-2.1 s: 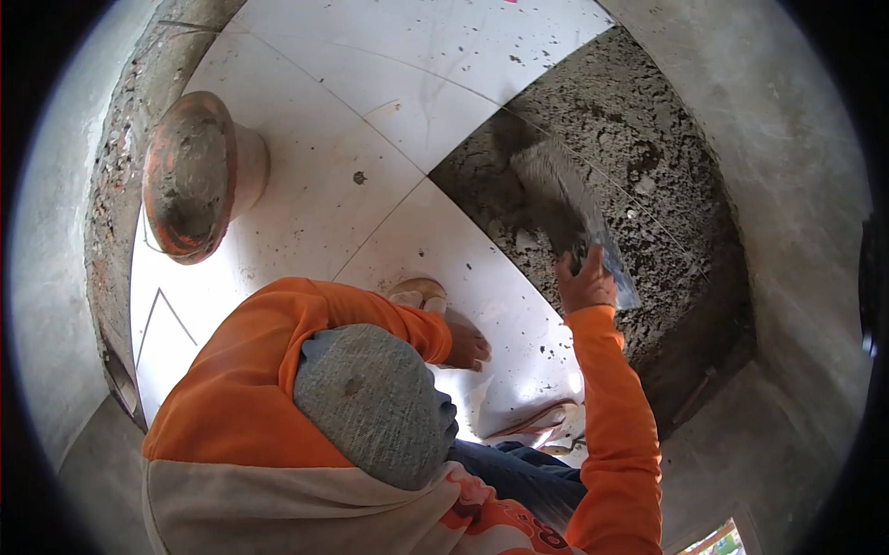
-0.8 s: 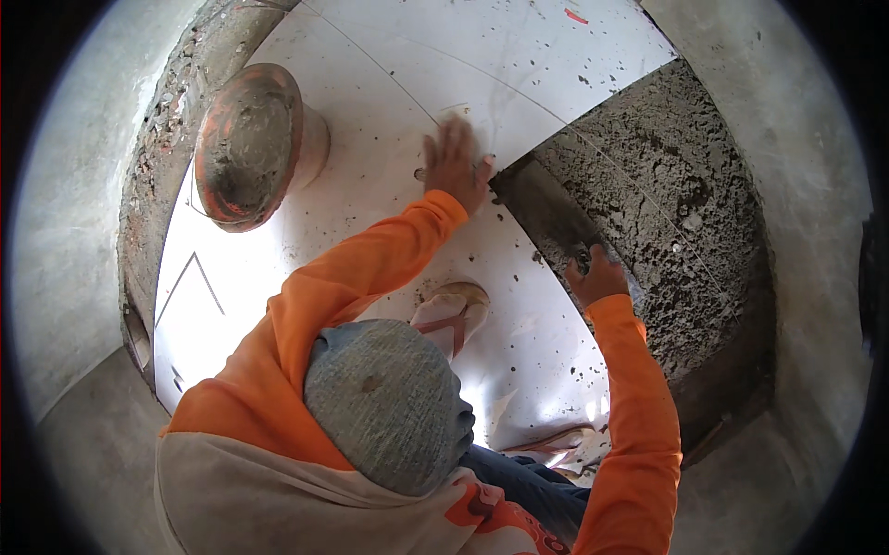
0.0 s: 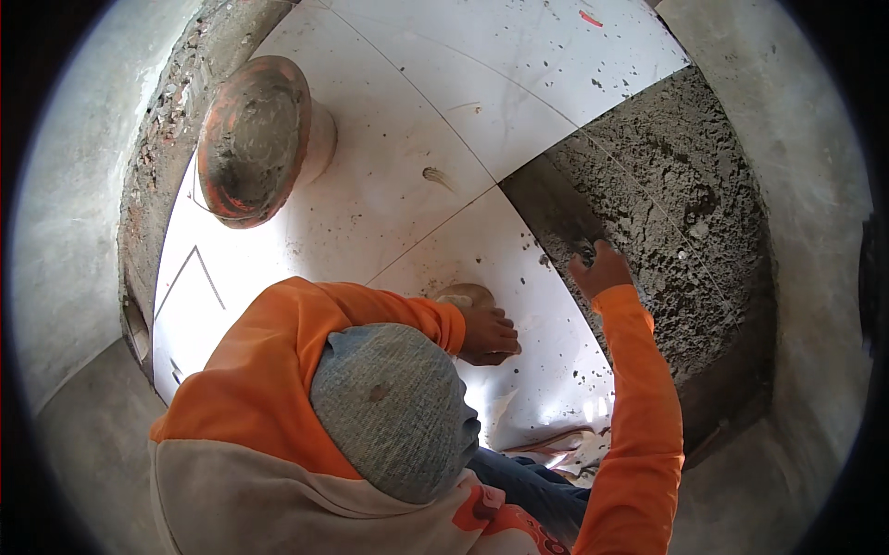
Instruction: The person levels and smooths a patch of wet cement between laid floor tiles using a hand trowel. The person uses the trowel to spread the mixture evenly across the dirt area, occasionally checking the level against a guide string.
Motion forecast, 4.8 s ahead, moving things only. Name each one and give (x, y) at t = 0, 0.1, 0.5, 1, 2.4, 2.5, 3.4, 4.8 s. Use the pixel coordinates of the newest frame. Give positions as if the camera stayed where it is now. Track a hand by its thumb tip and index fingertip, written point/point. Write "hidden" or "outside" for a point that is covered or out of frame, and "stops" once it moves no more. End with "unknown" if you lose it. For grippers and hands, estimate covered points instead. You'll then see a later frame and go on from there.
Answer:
long rectangular metal trowel: (572, 228) (565, 223) (575, 217) (562, 229) (702, 357) (692, 357) (657, 385) (652, 381)
left hand: (503, 351)/(514, 346) (501, 353)/(509, 349) (481, 274)/(484, 237) (492, 326)/(515, 299) (617, 382)/(615, 357) (611, 383)/(613, 358) (600, 396)/(622, 381) (564, 476)/(589, 449)
right hand: (576, 256)/(598, 249) (575, 257)/(596, 250) (585, 249)/(606, 242) (567, 260)/(586, 259) (687, 383)/(698, 377) (683, 375)/(694, 368) (646, 403)/(661, 397) (646, 399)/(659, 391)

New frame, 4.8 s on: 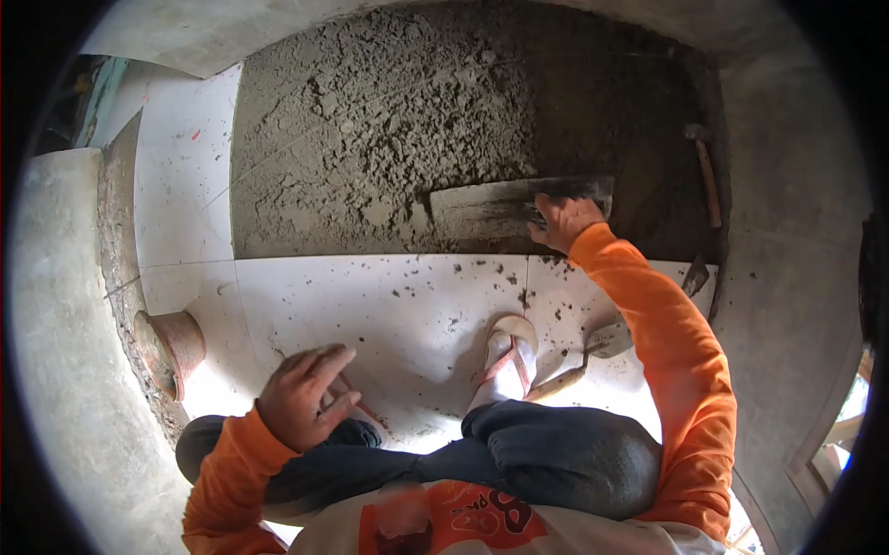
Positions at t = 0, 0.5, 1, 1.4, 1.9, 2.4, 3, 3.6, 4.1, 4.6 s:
long rectangular metal trowel: (520, 207) (560, 115) (575, 142) (614, 144) (540, 128) (517, 93) (466, 65) (386, 69) (387, 62) (409, 118)
thin guide string: (326, 122) (326, 122) (326, 122) (326, 122) (394, 113) (363, 120) (337, 113) (298, 106) (271, 109) (227, 127)
left hand: (354, 396)/(350, 350) (334, 358)/(335, 319) (297, 168)/(296, 145) (298, 155)/(296, 136) (291, 137)/(283, 144) (290, 136)/(283, 142) (293, 131)/(289, 136) (288, 126)/(286, 130) (277, 133)/(276, 133) (279, 135)/(278, 136)
right hand: (537, 226)/(548, 203) (564, 131)/(582, 121) (560, 139)/(566, 161) (581, 137)/(584, 153) (506, 121)/(521, 144) (513, 65)/(512, 91) (439, 79)/(477, 78) (383, 110)/(412, 80) (376, 96)/(408, 81) (398, 167)/(430, 130)

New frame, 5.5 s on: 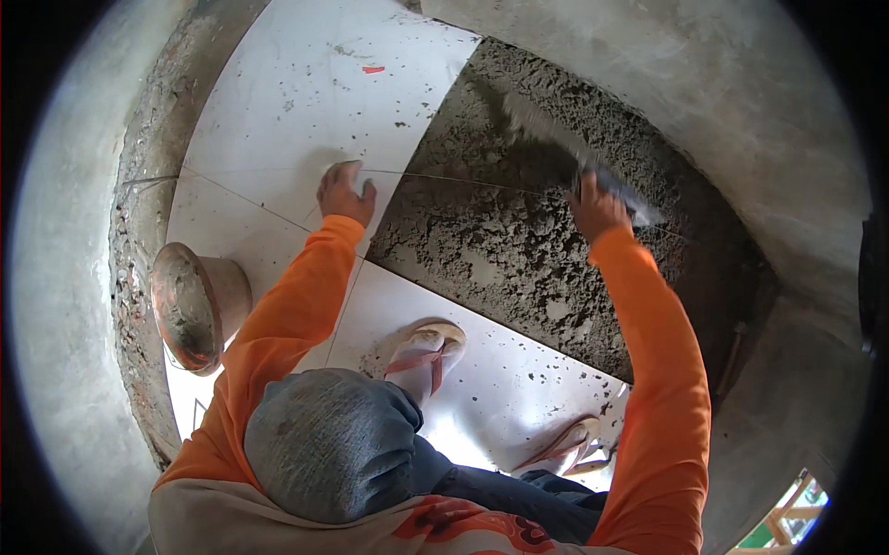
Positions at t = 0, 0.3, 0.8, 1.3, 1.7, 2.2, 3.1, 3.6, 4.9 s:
long rectangular metal trowel: (581, 157) (584, 189) (571, 242) (535, 248) (616, 269) (642, 260) (712, 280) (689, 301) (615, 181)
thin guide string: (472, 182) (472, 182) (471, 184) (559, 176) (551, 173) (554, 187) (553, 200) (531, 208) (470, 197)
left hand: (375, 187)/(370, 168) (392, 193)/(386, 169) (424, 179)/(426, 175) (426, 148)/(425, 140) (419, 150)/(418, 141) (421, 160)/(422, 151) (455, 181)/(456, 172) (469, 207)/(468, 199) (347, 180)/(320, 170)
right hand: (572, 195)/(591, 171) (572, 245)/(592, 216) (542, 284)/(549, 287) (513, 265)/(524, 269) (598, 275)/(610, 284) (636, 256)/(645, 268) (709, 275)/(703, 288) (702, 311)/(700, 315) (614, 170)/(601, 185)

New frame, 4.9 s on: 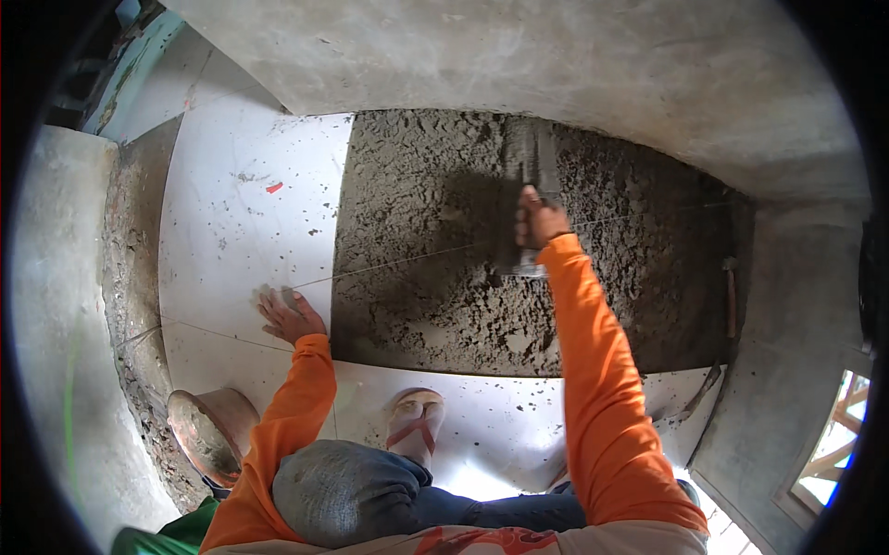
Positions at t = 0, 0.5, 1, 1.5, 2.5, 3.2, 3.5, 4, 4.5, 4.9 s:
long rectangular metal trowel: (531, 194) (645, 239) (505, 195) (511, 212) (527, 213) (474, 165) (440, 239) (455, 201) (420, 254) (485, 209)
left hand: (295, 293)/(270, 290) (296, 290)/(272, 286) (301, 292)/(279, 286) (297, 291)/(275, 285) (307, 287)/(287, 279) (315, 290)/(293, 280) (314, 291)/(292, 281) (319, 287)/(298, 277) (326, 300)/(308, 284) (332, 299)/(318, 291)
right hand: (524, 185)/(520, 204) (665, 225)/(651, 239) (486, 213)/(509, 224) (518, 223)/(527, 220) (530, 208)/(528, 236) (487, 210)/(488, 196) (457, 266)/(462, 254) (449, 244)/(461, 231) (440, 282)/(444, 268) (484, 271)/(492, 239)

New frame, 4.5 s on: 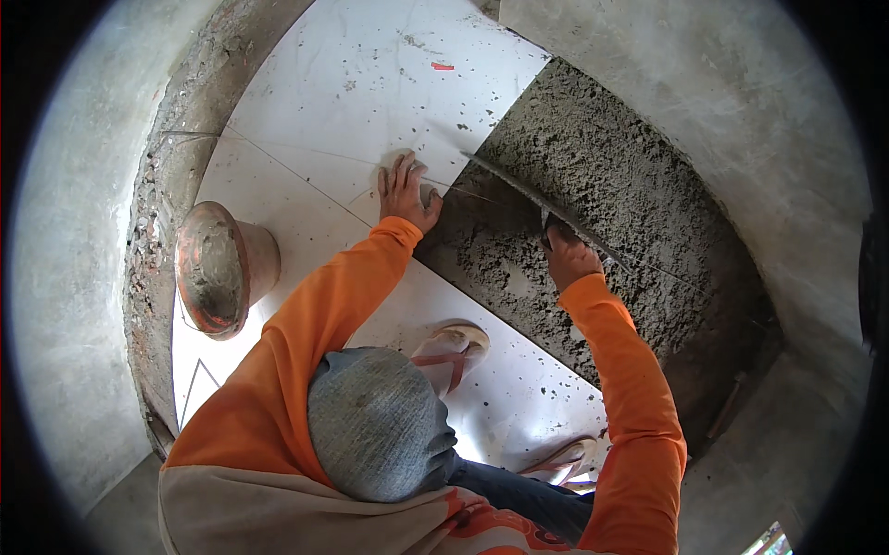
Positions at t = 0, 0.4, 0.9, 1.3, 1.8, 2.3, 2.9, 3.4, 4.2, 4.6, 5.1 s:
long rectangular metal trowel: (545, 207) (627, 207) (528, 263) (621, 222) (577, 293) (657, 323) (653, 331) (638, 328) (648, 323) (640, 311) (620, 275)
thin guide string: (493, 201) (500, 202) (510, 184) (533, 179) (540, 187) (544, 205) (544, 205) (544, 205) (571, 211) (585, 205) (565, 202)
left hand: (431, 194)/(425, 169) (437, 197)/(430, 182) (457, 170)/(457, 164) (467, 154)/(467, 148) (456, 158)/(458, 150) (583, 273)/(588, 264) (579, 269)/(581, 261) (579, 248)/(581, 240) (528, 202)/(534, 188) (551, 189)/(548, 180) (532, 191)/(528, 182)
right hand: (548, 242)/(557, 232) (597, 256)/(616, 234) (544, 298)/(558, 275) (617, 222)/(641, 225) (568, 325)/(588, 312) (653, 356)/(666, 353) (643, 370)/(656, 371) (628, 358)/(643, 362) (637, 329)/(641, 347) (630, 301)/(637, 318) (614, 278)/(626, 297)

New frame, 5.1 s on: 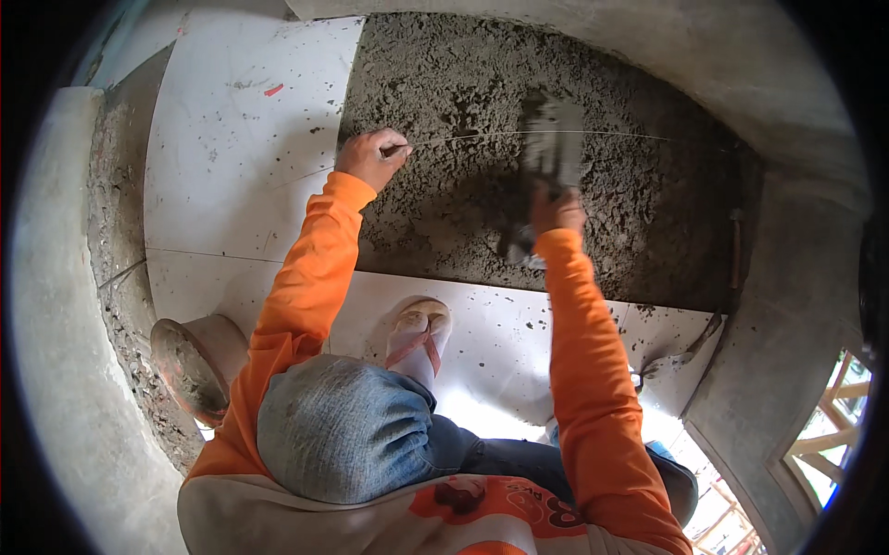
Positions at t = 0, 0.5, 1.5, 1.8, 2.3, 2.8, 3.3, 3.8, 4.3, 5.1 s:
long rectangular metal trowel: (551, 178) (501, 162) (460, 171) (438, 157) (437, 189) (439, 212) (431, 211) (401, 253) (428, 149) (444, 228)
thin guide string: (458, 137) (424, 135) (406, 141) (404, 139) (403, 137) (399, 134) (395, 141) (400, 134) (388, 113) (425, 127)
left hand: (410, 148)/(402, 141) (363, 151)/(356, 143) (352, 161)/(345, 151) (355, 156)/(347, 143) (349, 153)/(341, 141) (348, 145)/(344, 131) (338, 136)/(341, 131) (349, 127)/(346, 125) (342, 112)/(319, 90) (350, 116)/(336, 106)
right hand: (545, 183)/(570, 195) (506, 183)/(527, 160) (439, 194)/(464, 196) (416, 183)/(449, 173) (462, 230)/(440, 218) (462, 254)/(466, 230) (447, 239)/(441, 220) (425, 287)/(421, 263) (423, 179)/(433, 161) (470, 260)/(456, 250)

